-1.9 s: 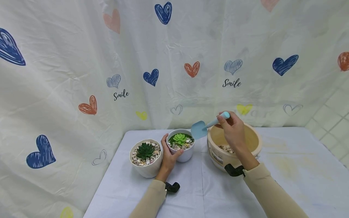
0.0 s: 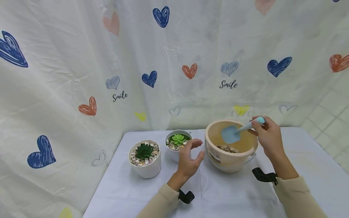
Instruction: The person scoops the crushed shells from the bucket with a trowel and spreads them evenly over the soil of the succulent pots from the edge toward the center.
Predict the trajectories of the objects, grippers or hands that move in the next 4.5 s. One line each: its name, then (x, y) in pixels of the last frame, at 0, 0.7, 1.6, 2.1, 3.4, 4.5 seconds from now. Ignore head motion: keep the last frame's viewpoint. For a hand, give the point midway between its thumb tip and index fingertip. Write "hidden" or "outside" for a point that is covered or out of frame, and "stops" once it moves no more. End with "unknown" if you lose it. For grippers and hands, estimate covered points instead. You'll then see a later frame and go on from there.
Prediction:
light blue trowel: (239, 130) (232, 134) (226, 140) (226, 142) (229, 141) (235, 133)
left hand: (208, 146) (215, 136) stops
right hand: (256, 120) (236, 125) (233, 128) (234, 129) (242, 123) (259, 119)

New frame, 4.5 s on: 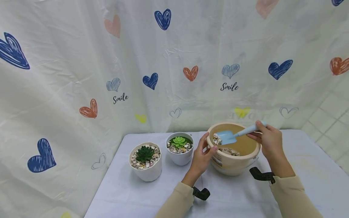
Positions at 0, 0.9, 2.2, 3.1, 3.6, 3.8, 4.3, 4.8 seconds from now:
light blue trowel: (237, 135) (237, 134) (227, 125) (210, 130) stops
left hand: (217, 140) (217, 140) (195, 141) (184, 144) (183, 144) stops
right hand: (261, 121) (264, 122) (254, 115) (232, 118) (228, 118) (228, 118) stops

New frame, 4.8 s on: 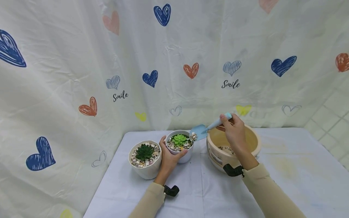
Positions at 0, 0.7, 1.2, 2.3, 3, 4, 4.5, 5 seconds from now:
light blue trowel: (207, 128) (207, 129) (206, 128) (205, 127) (206, 127) (222, 119) (242, 127) (231, 136)
left hand: (180, 142) (180, 142) (179, 142) (181, 142) (179, 143) (183, 140) (209, 149) (217, 139)
right hand: (226, 116) (224, 117) (223, 116) (221, 116) (224, 116) (253, 113) (266, 118) (238, 126)

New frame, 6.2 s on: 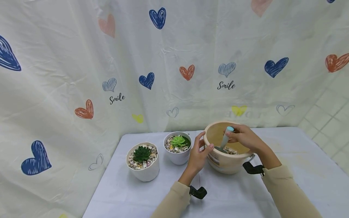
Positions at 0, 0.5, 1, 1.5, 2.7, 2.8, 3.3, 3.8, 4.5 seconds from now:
light blue trowel: (224, 142) (227, 143) (228, 140) (229, 135) (234, 132) (234, 132) (235, 131) (232, 128) (211, 128)
left hand: (214, 138) (214, 138) (214, 138) (213, 138) (213, 138) (213, 138) (213, 138) (203, 136) (183, 140)
right hand: (229, 131) (235, 127) (243, 121) (251, 118) (260, 118) (260, 118) (261, 119) (260, 116) (234, 114)

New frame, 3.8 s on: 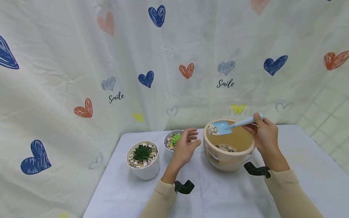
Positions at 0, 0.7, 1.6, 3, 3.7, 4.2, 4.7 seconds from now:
light blue trowel: (232, 126) (211, 126) (205, 128) (203, 130) (202, 129) (202, 127) (204, 125)
left hand: (204, 134) (183, 139) (179, 141) (179, 141) (178, 142) stops
right hand: (259, 114) (234, 112) (224, 115) (218, 115) (216, 116) (217, 115) (222, 114)

